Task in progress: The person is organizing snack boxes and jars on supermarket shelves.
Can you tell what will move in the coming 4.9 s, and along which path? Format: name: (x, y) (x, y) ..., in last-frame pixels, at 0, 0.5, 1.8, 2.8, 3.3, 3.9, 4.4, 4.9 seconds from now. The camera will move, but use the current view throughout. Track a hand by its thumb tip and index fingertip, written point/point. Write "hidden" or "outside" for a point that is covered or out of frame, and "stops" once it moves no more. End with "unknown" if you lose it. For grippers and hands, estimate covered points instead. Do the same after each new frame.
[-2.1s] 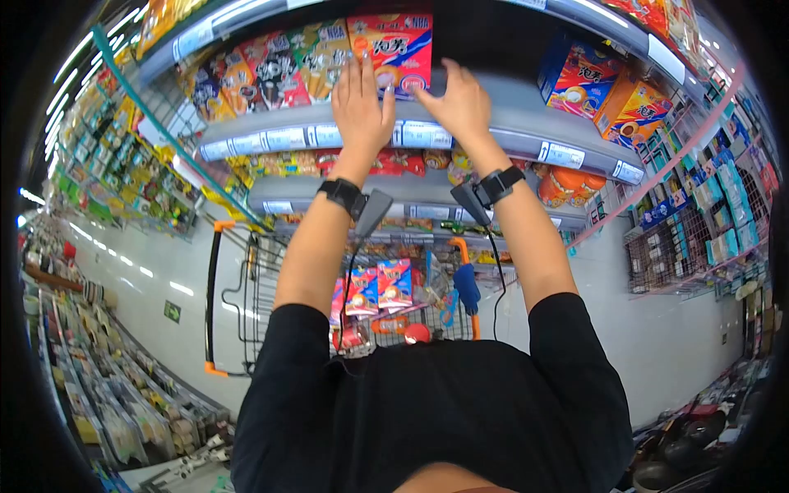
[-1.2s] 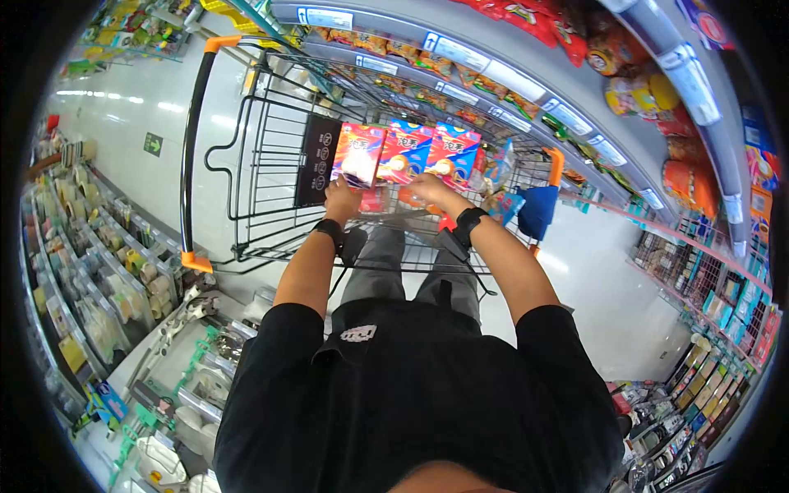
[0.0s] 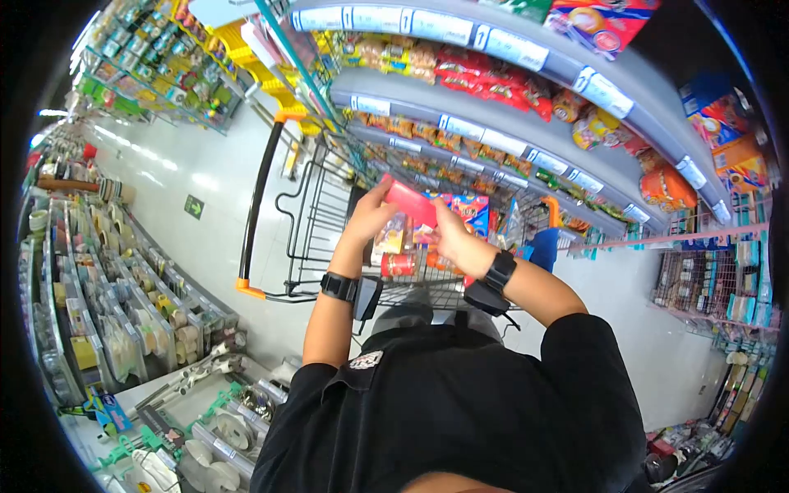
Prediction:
pink puff snack box: (412, 203) (571, 200) (718, 198) (691, 68) (678, 53) (666, 34) (664, 34) (653, 28)
left hand: (395, 205)/(387, 180) (525, 231)/(546, 146) (668, 225)/(710, 167) (671, 90)/(656, 36) (672, 89)/(650, 29) (661, 89)/(648, 35) (664, 91)/(653, 51) (662, 90)/(656, 43)
right hand: (430, 201)/(421, 207) (593, 215)/(578, 202) (675, 181)/(701, 152) (674, 94)/(687, 92) (657, 72)/(669, 77) (651, 62)/(665, 63) (653, 55)/(664, 47) (632, 46)/(636, 31)

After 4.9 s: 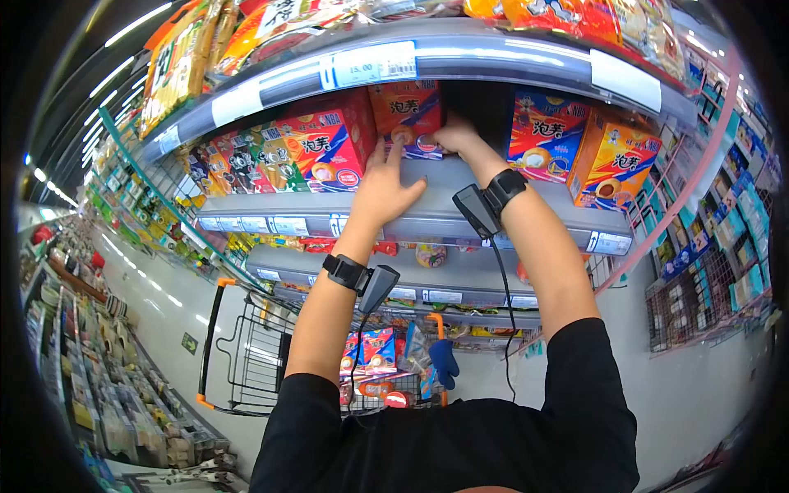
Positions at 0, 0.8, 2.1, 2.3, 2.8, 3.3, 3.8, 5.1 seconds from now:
pink puff snack box: (408, 116) (406, 115) (405, 115) (406, 113) (403, 139) (403, 139) hidden hidden
left hand: (421, 180)/(398, 135) (424, 190)/(406, 145) (422, 190)/(401, 145) (420, 186)/(404, 144) (416, 180)/(413, 158) (378, 315)/(375, 301) (295, 371)/(332, 362) (281, 324)/(290, 324)
right hand: (425, 142)/(433, 121) (424, 143)/(432, 124) (422, 141)/(430, 132) (424, 144)/(433, 138) (418, 196)/(420, 173) (365, 290)/(361, 292) (319, 308)/(315, 308) (242, 366)/(225, 345)

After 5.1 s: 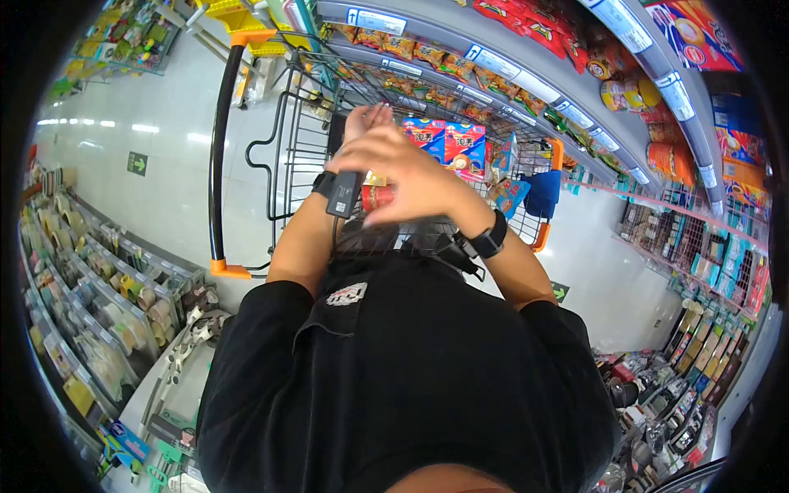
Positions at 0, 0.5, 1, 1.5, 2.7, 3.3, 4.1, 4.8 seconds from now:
blue puff snack box: (423, 138) (423, 138) (423, 138) (423, 138) (423, 147) (428, 170) (579, 275) (645, 246)
left hand: (363, 105)/(378, 105) (381, 123)/(391, 125) (393, 129)/(398, 133) (398, 135)/(406, 139) (413, 161)/(409, 164) (419, 176)/(417, 184) (565, 300)/(547, 236) (604, 271)/(616, 220)
right hand: (373, 208)/(338, 171) (365, 213)/(343, 194) (376, 207)/(359, 183) (381, 217)/(363, 193) (435, 171)/(446, 169) (447, 160)/(441, 166) (630, 277)/(601, 264) (657, 283)/(672, 231)

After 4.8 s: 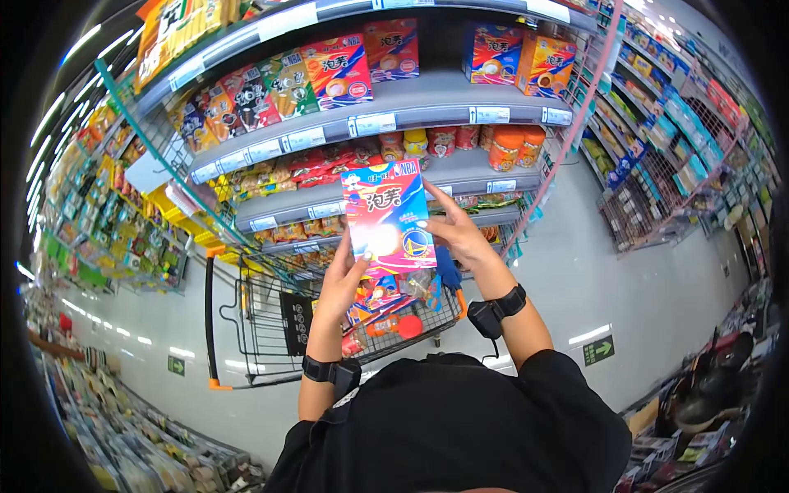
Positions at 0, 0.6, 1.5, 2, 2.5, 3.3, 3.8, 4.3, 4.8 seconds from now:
blue puff snack box: (388, 218) (431, 177) (497, 58) (500, 60) (503, 60) stops
left hand: (365, 259)/(350, 226) (406, 216)/(383, 180) (493, 92)/(474, 50) (490, 91)/(478, 55) (487, 91)/(481, 58) (494, 94)/(500, 75) (489, 97)/(495, 70) (383, 306)/(375, 297) (372, 358)/(356, 359)
right hand: (422, 224)/(424, 185) (443, 213)/(471, 162) (515, 80)/(539, 60) (526, 84)/(530, 68) (521, 83)/(526, 79) (516, 84)/(518, 84) (519, 86)/(521, 79) (401, 312)/(391, 297) (365, 368)/(371, 360)

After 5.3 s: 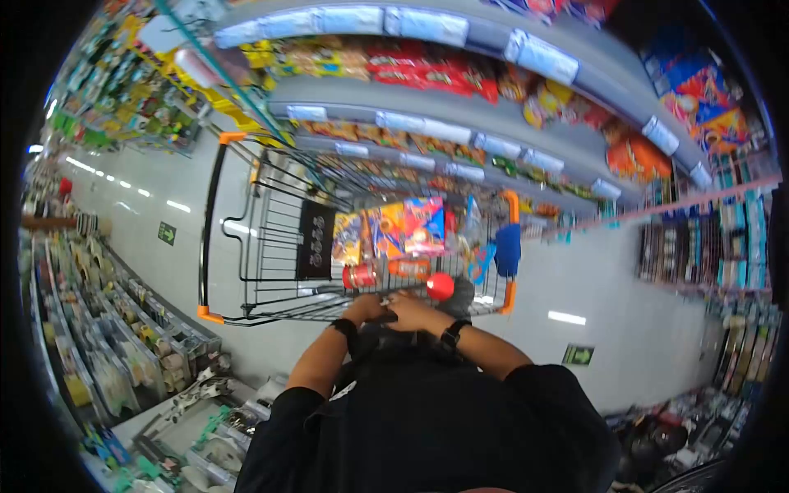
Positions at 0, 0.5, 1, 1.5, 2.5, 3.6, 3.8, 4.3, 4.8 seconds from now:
blue puff snack box: (424, 226) (425, 222) (430, 219) (426, 223) (517, 235) (590, 216) (551, 183) (596, 211) (592, 192)
left hand: (390, 311)/(382, 306) (412, 247)/(393, 245) (423, 239)/(413, 242) (443, 268)/(433, 245) (528, 295)/(531, 257) (569, 311)/(624, 218) (572, 342)/(650, 306) (620, 352)/(598, 330) (586, 299)/(533, 276)
right hand: (388, 326)/(387, 308) (436, 244)/(444, 227) (434, 252)/(438, 240) (415, 276)/(406, 278) (504, 268)/(485, 264) (633, 300)/(640, 230) (649, 277)/(617, 214) (627, 267)/(626, 222) (625, 274)/(648, 233)

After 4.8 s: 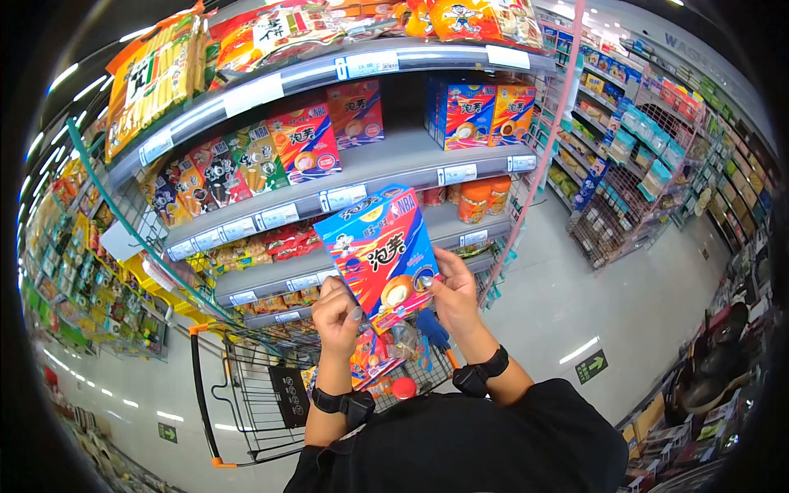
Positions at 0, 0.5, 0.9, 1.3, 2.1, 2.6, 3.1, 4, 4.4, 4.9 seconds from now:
blue puff snack box: (381, 256) (389, 245) (397, 234) (417, 148) (410, 115) (410, 109) (408, 110) (411, 114) stops
left hand: (365, 307)/(351, 316) (383, 303)/(361, 315) (389, 294)/(372, 298) (403, 202)/(387, 185) (399, 158)/(396, 142) (394, 148)/(394, 138) (395, 152)/(394, 133) (397, 155)/(380, 120) (399, 155)/(378, 126) (394, 151)/(380, 127)
right hand: (424, 282)/(430, 249) (412, 285)/(432, 238) (416, 270)/(438, 227) (423, 171)/(449, 137) (424, 138)/(434, 114) (419, 140)/(426, 128) (417, 141)/(427, 133) (404, 144)/(433, 124) (404, 144)/(432, 121) (396, 136)/(415, 97)

